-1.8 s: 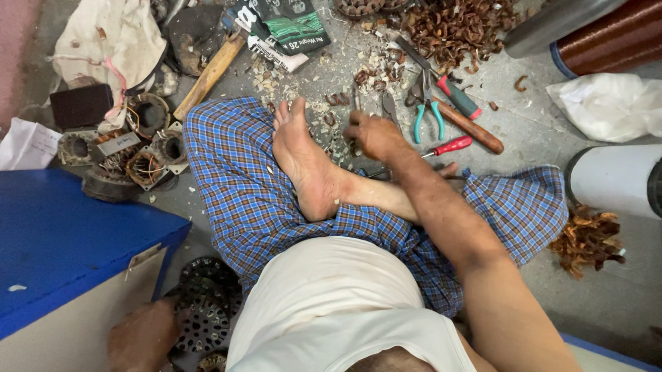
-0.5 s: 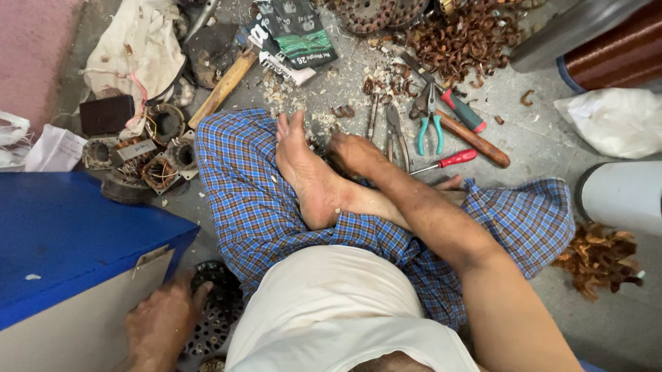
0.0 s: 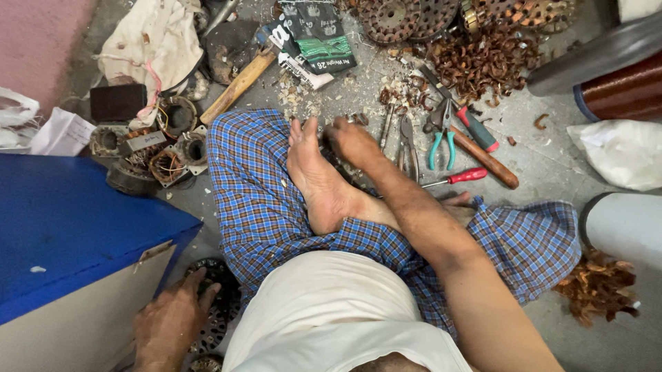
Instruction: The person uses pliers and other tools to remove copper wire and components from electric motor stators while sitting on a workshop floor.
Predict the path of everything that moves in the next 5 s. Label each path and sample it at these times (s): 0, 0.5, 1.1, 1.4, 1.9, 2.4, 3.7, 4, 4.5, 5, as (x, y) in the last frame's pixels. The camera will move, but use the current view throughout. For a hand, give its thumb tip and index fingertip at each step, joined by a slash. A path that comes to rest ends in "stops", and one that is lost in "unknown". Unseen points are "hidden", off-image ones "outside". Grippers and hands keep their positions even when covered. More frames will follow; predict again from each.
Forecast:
left hand: (218, 287)/(200, 272) (231, 259)/(218, 243) (232, 254)/(220, 241) (233, 252)/(222, 239) (230, 251)/(220, 238) (221, 250)/(212, 239) (246, 215)/(240, 202) (268, 221)/(264, 203) (337, 196)/(343, 172) (413, 320)/(411, 296)
right hand: (326, 141)/(323, 131) (370, 127)/(375, 114) (395, 140)/(383, 135) (379, 152)/(383, 149) (383, 156)/(377, 146) (364, 108)/(358, 101) (454, 104)/(456, 86) (478, 172)/(489, 129) outside outside

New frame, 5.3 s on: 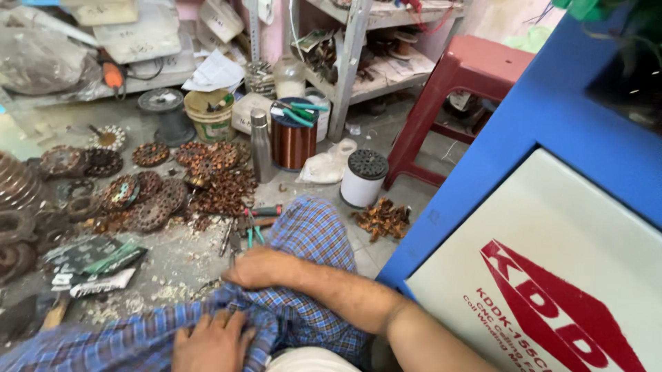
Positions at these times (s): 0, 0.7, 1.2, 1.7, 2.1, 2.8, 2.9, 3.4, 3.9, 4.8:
round copper-wound stator with green rim: (122, 191) (122, 191) (122, 191) (122, 191) (122, 191) (32, 187) (25, 192) (109, 204) (130, 215) (101, 233)
black and green printed packet: (95, 265) (95, 265) (95, 265) (95, 265) (95, 265) (102, 260) (112, 264) (167, 263) (201, 296) (219, 296)
left hand: (249, 332)/(241, 309) (185, 299)/(173, 275) (256, 371)/outside (216, 297)/(221, 290) (202, 268)/(193, 264) (138, 275)/(80, 283) (138, 284)/(84, 286) (159, 285)/(170, 271) (219, 330)/(215, 315) (182, 297)/(188, 284)
right hand: (233, 282)/(234, 278) (288, 308)/(291, 306) (273, 332)/(273, 328) (303, 352)/(306, 344) (207, 248)/(206, 237) (167, 222)/(178, 207) (177, 232)/(184, 213) (228, 248)/(240, 231) (228, 272)/(232, 256) (216, 275)/(213, 261)

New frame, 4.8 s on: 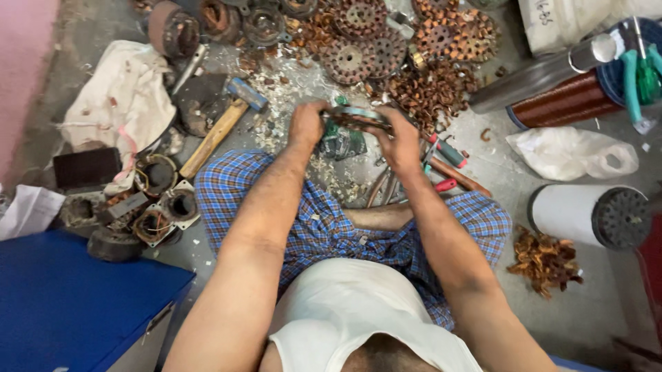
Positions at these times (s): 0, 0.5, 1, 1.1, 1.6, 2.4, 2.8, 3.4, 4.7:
chisel with grey and red handle: (444, 148) (444, 148) (445, 145) (442, 144) (458, 130) (429, 78) (418, 79) (397, 75) (362, 77)
small hammer with dark brown handle: (455, 175) (455, 175) (455, 175) (455, 175) (455, 175) (455, 175) (455, 175) (455, 175) (580, 55)
left hand: (318, 114)/(329, 104) (351, 125)/(359, 103) (346, 121)/(345, 102) (344, 117)/(342, 98) (352, 121)/(350, 99) (342, 119)/(347, 103) (340, 119)/(346, 102) (368, 115)/(362, 94) (360, 108)/(350, 102)
right hand: (366, 129)/(374, 111) (379, 133)/(381, 98) (433, 161)/(456, 152) (435, 161)/(456, 152) (469, 134)/(484, 118) (415, 86)/(431, 66) (399, 89)/(415, 71) (376, 90)/(393, 70) (559, 88)/(608, 35)

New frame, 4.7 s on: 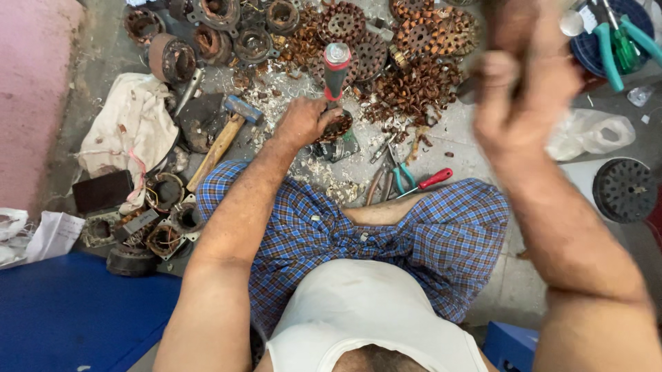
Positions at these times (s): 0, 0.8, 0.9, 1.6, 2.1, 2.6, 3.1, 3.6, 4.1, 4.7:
chisel with grey and red handle: (334, 83) (339, 83) (338, 84) (321, 76) (301, 75) (269, 82) (276, 89) (277, 95) (314, 111) (396, 104)
small hammer with dark brown handle: (507, 31) (526, 91) hidden (433, 124) (437, 170) (398, 154) stops
left hand: (341, 112)/(332, 108) (345, 112)/(333, 108) (344, 110)/(332, 108) (339, 108)/(329, 106) (333, 103)/(334, 97) (324, 91)/(331, 88) (326, 92)/(332, 88) (328, 93)/(335, 88) (335, 122)/(332, 120) (340, 121)/(339, 115)
right hand: (496, 64)/(530, 9) (437, 67)/(441, 12) (404, 81)/(400, 33) (425, 129)/(411, 110) (367, 145)/(368, 134) (333, 130)/(342, 122) (334, 130)/(345, 123) (359, 113)/(362, 101) (338, 99)/(340, 91) (378, 109)/(383, 102)

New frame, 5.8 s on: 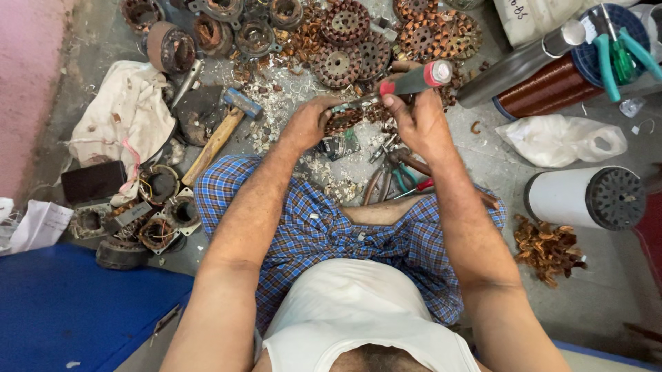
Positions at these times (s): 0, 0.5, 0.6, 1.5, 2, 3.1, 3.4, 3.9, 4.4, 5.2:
round copper-wound stator with green rim: (343, 117) (342, 118) (343, 118) (338, 122) (338, 121) (335, 126) (333, 127) (335, 118) stops
chisel with grey and red handle: (401, 84) (400, 81) (401, 82) (384, 78) (356, 74) (340, 76) (335, 78) (340, 71) (336, 84) (353, 168)
small hammer with dark brown handle: (422, 167) (422, 167) (422, 167) (422, 167) (422, 167) (458, 76) hidden (567, 101) (425, 151) (428, 184)
left hand: (333, 116)/(343, 104) (330, 120)/(343, 105) (327, 123)/(344, 103) (333, 128)/(342, 108) (345, 114)/(342, 101) (342, 111)/(335, 102) (341, 113)/(332, 103) (341, 113)/(334, 104) (341, 120)/(331, 114) (332, 130)/(345, 112)
right hand: (384, 98)/(390, 79) (384, 95)/(394, 66) (384, 95)/(394, 67) (369, 96)/(376, 67) (348, 94)/(357, 75) (444, 92)/(465, 30) (463, 85)/(472, 37) (439, 115)/(425, 51) (419, 155)/(402, 136) (335, 171)/(342, 154)

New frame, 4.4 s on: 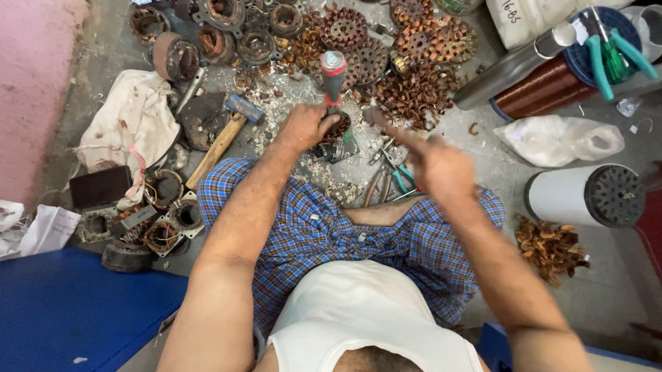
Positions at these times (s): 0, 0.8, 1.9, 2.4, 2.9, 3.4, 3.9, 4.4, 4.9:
chisel with grey and red handle: (333, 87) (349, 168) (373, 126) (381, 94) (378, 91) (376, 92) (340, 84) (332, 82) (336, 86)
small hammer with dark brown handle: (416, 146) (411, 170) (411, 170) (411, 170) (411, 170) (411, 170) (411, 170) (405, 167) (439, 77)
left hand: (338, 121)/(329, 117) (330, 132)/(342, 114) (327, 131)/(334, 112) (330, 128)/(333, 109) (329, 131)/(335, 112) (329, 132)/(334, 114) (341, 120)/(332, 121) (342, 116)/(334, 115) (344, 118)/(335, 115)
right hand: (415, 154)/(398, 136) (333, 171)/(339, 153) (365, 131)/(370, 119) (364, 100)/(374, 84) (362, 100)/(372, 86) (360, 100)/(371, 84) (329, 103)/(343, 74) (404, 170)/(400, 162) (428, 114)/(433, 70)

